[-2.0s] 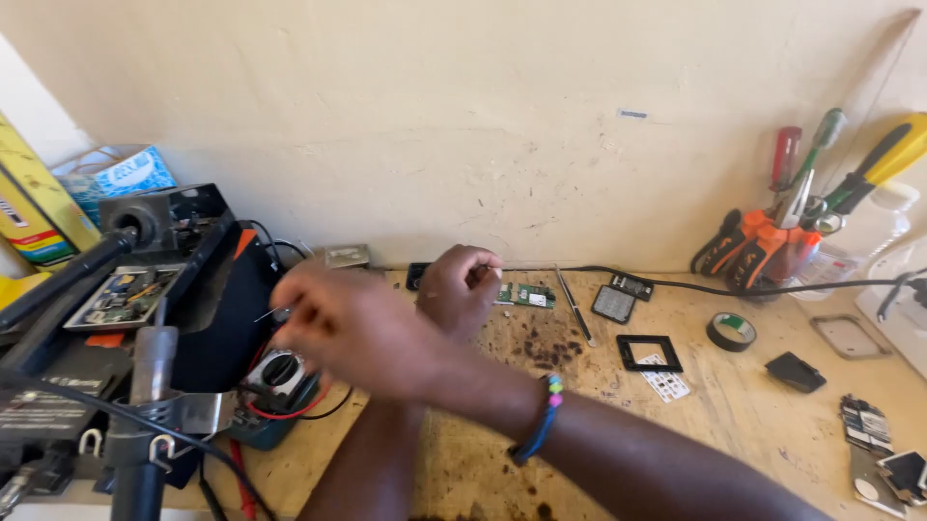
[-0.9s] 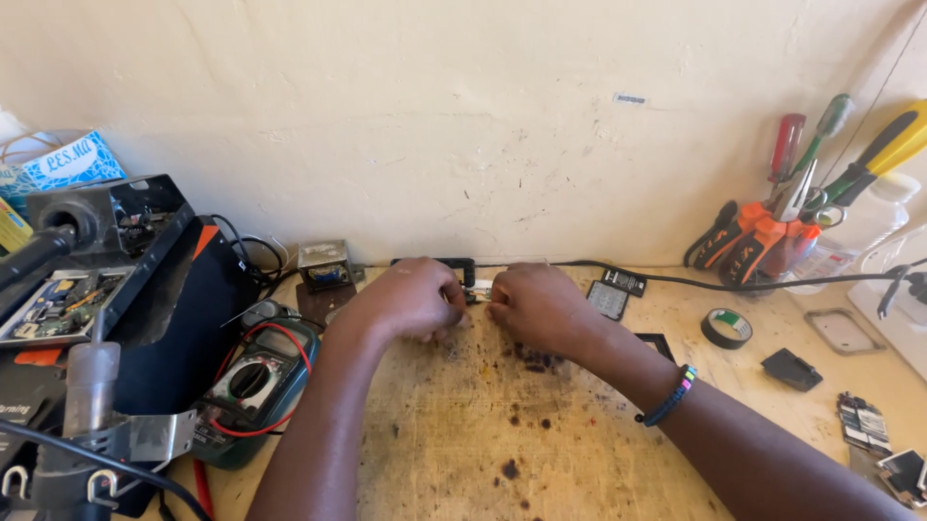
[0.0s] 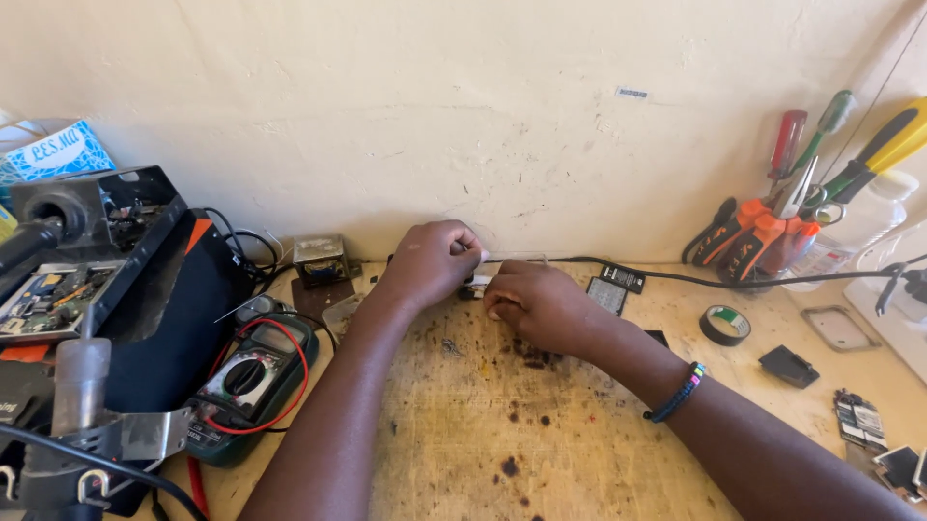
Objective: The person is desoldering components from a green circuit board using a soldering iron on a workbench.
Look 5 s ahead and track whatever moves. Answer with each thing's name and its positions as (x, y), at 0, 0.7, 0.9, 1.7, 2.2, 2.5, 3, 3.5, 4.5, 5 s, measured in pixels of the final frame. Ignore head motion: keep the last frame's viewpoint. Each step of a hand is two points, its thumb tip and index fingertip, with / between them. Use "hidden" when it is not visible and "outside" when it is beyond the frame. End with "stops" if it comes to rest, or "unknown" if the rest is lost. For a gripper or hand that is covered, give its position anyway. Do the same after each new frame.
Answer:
left hand: (481, 254)/(483, 255) (505, 252)/(513, 250) (505, 247)/(510, 247) stops
right hand: (492, 309)/(493, 308) (514, 255)/(514, 249) (517, 250)/(518, 239) (508, 254)/(515, 237) stops

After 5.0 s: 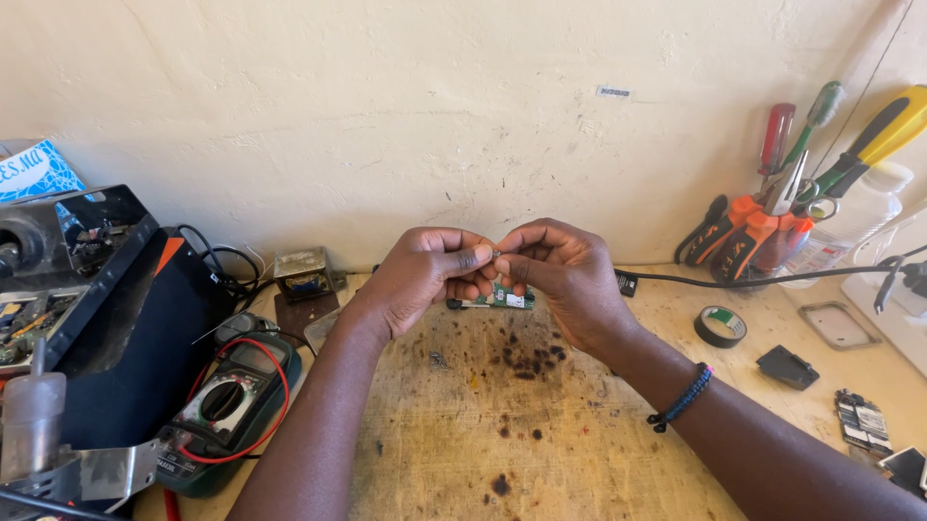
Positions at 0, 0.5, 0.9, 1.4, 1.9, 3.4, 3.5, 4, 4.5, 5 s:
green circuit board: (491, 298) (491, 298) (491, 298) (499, 294) (499, 296) (463, 294) (459, 283) (456, 284) (467, 287) (467, 287)
tiny silver metal component: (495, 253) (497, 252) (512, 241) (529, 229) (531, 232) (513, 250) (512, 244) (507, 251) stops
left hand: (491, 252)/(500, 257) (491, 252)/(500, 256) (488, 252)/(493, 255) (510, 303)/(512, 272) (504, 308)/(509, 285) (488, 265)/(494, 258) (482, 247)/(489, 244) (479, 262)/(481, 253) (497, 267)/(493, 256) (498, 266)/(496, 252)
right hand: (492, 263)/(500, 247) (493, 260)/(502, 248) (514, 249)/(517, 236) (535, 236)/(540, 222) (538, 239)/(538, 223) (524, 251)/(520, 238) (523, 247)/(519, 236) (517, 253)/(510, 239) stops

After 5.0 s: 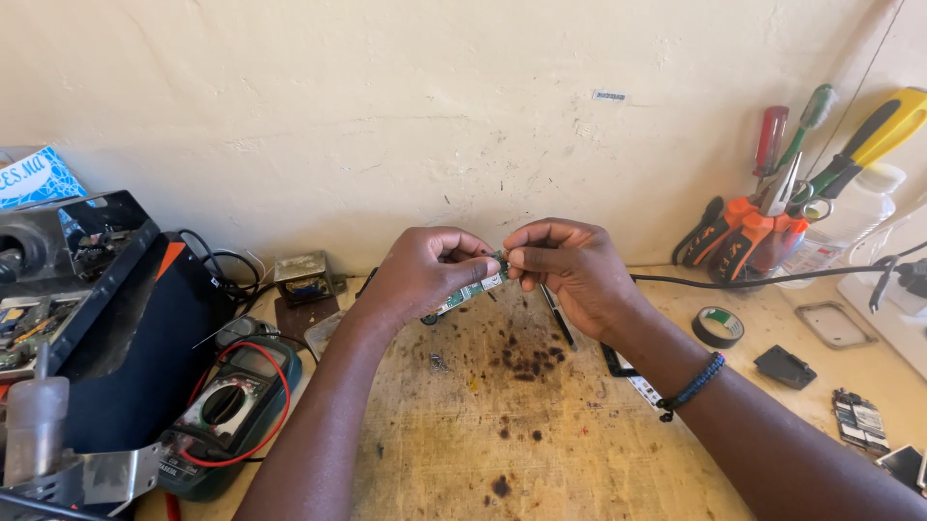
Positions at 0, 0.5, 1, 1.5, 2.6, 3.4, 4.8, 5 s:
green circuit board: (465, 291) (477, 286) (489, 273) (491, 272) (495, 258) (494, 257) (468, 295) (467, 295)
right hand: (511, 256)/(510, 243) (511, 257)/(509, 246) (514, 257)/(512, 248) (514, 257)/(512, 247) (511, 252)/(509, 241) (510, 249)/(505, 243) (501, 262)/(494, 263) (500, 261)/(492, 261)

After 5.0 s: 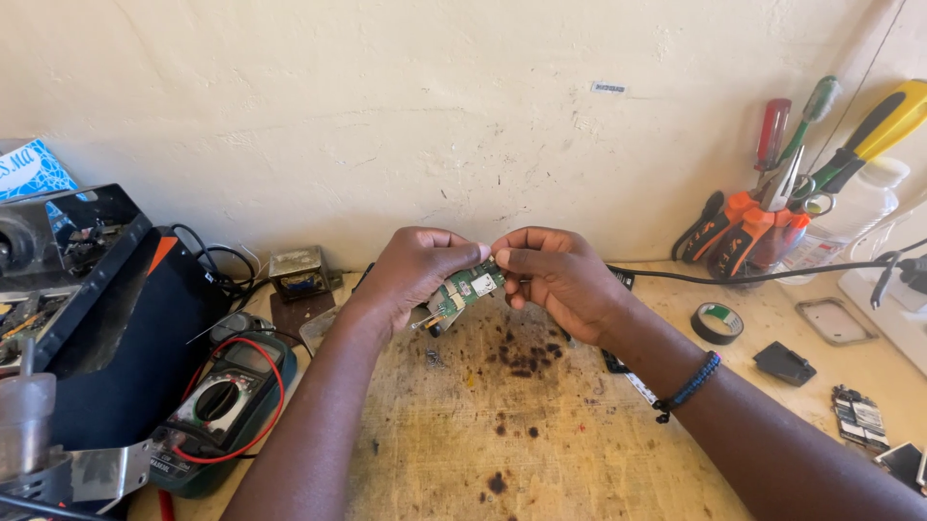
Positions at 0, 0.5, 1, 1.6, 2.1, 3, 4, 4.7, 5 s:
left hand: (488, 253)/(483, 262) (479, 256)/(477, 266) (480, 256)/(476, 266) (483, 258)/(481, 270) (484, 254)/(482, 273) (477, 278)/(474, 254) (481, 281)/(480, 270) (479, 282)/(479, 270) (483, 288)/(483, 274)
right hand: (499, 257)/(491, 256) (500, 262)/(495, 251) (498, 266)/(490, 257) (498, 267)/(488, 263) (489, 280)/(491, 265) (506, 255)/(489, 240) (504, 262)/(485, 262) stops

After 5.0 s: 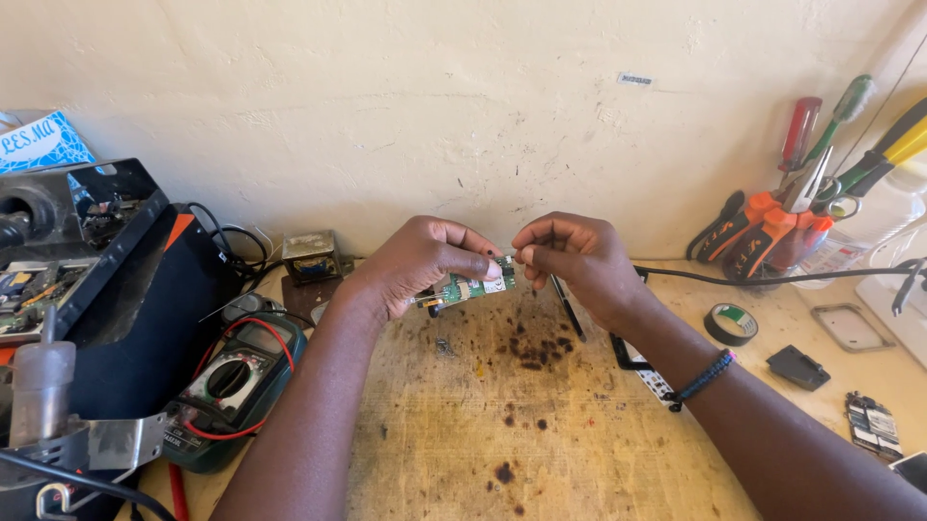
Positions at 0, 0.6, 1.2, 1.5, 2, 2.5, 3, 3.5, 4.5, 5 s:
left hand: (499, 278)/(499, 264) (496, 281)/(498, 262) (503, 273)/(503, 254) (506, 276)/(506, 257) (485, 259)/(488, 242) (483, 269)/(485, 249) (485, 272)/(486, 258) (490, 272)/(491, 256) (498, 273)/(501, 255) (498, 273)/(499, 255)
right hand: (523, 253)/(517, 243) (523, 253)/(514, 244) (519, 256)/(517, 243) (522, 255)/(516, 246) (515, 281)/(509, 270) (510, 316)/(502, 312) (511, 326)/(507, 322) (516, 272)/(516, 259) (517, 256)/(521, 242) (515, 258)/(512, 253)

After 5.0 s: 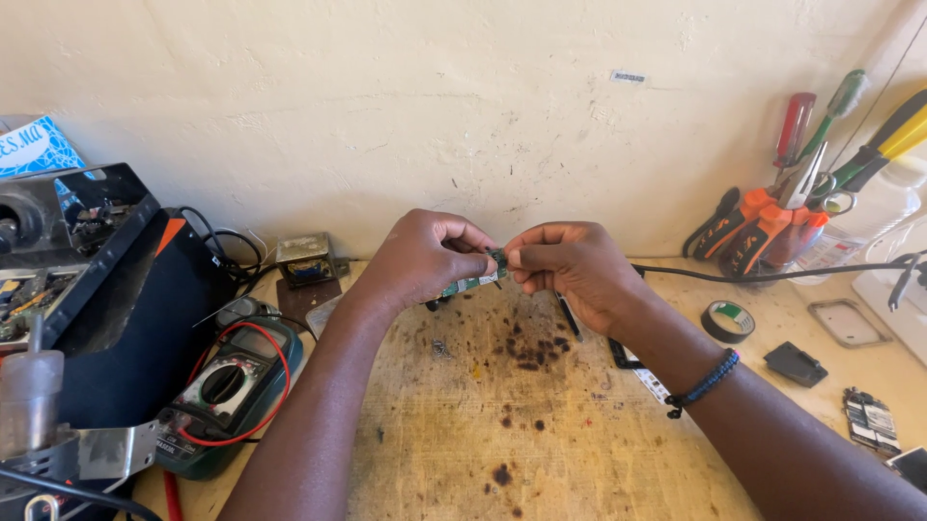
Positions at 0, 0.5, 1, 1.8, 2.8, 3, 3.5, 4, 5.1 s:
green circuit board: (466, 282) (469, 288) (458, 286) (451, 289) hidden hidden (438, 289) stops
black corded soldering iron: (6, 233) (6, 233) (6, 233) (6, 233) outside outside (596, 170) (583, 226) (556, 255)
tiny silver metal component: (505, 256) (511, 264) (516, 295) (526, 349) stops
left hand: (493, 274)/(494, 256) (496, 278)/(502, 262) (485, 272)/(493, 256) (480, 276)/(484, 263) (475, 279)/(482, 271) (474, 282)/(480, 270) (470, 273)/(471, 260) (459, 264)/(464, 253) (456, 259)/(462, 251)
right hand: (511, 259)/(508, 253) (504, 263)/(509, 264) (519, 289)/(512, 292) (519, 286)/(512, 277) outside outside (615, 145)/(604, 153) (550, 226)/(571, 211) (523, 251)/(537, 245)

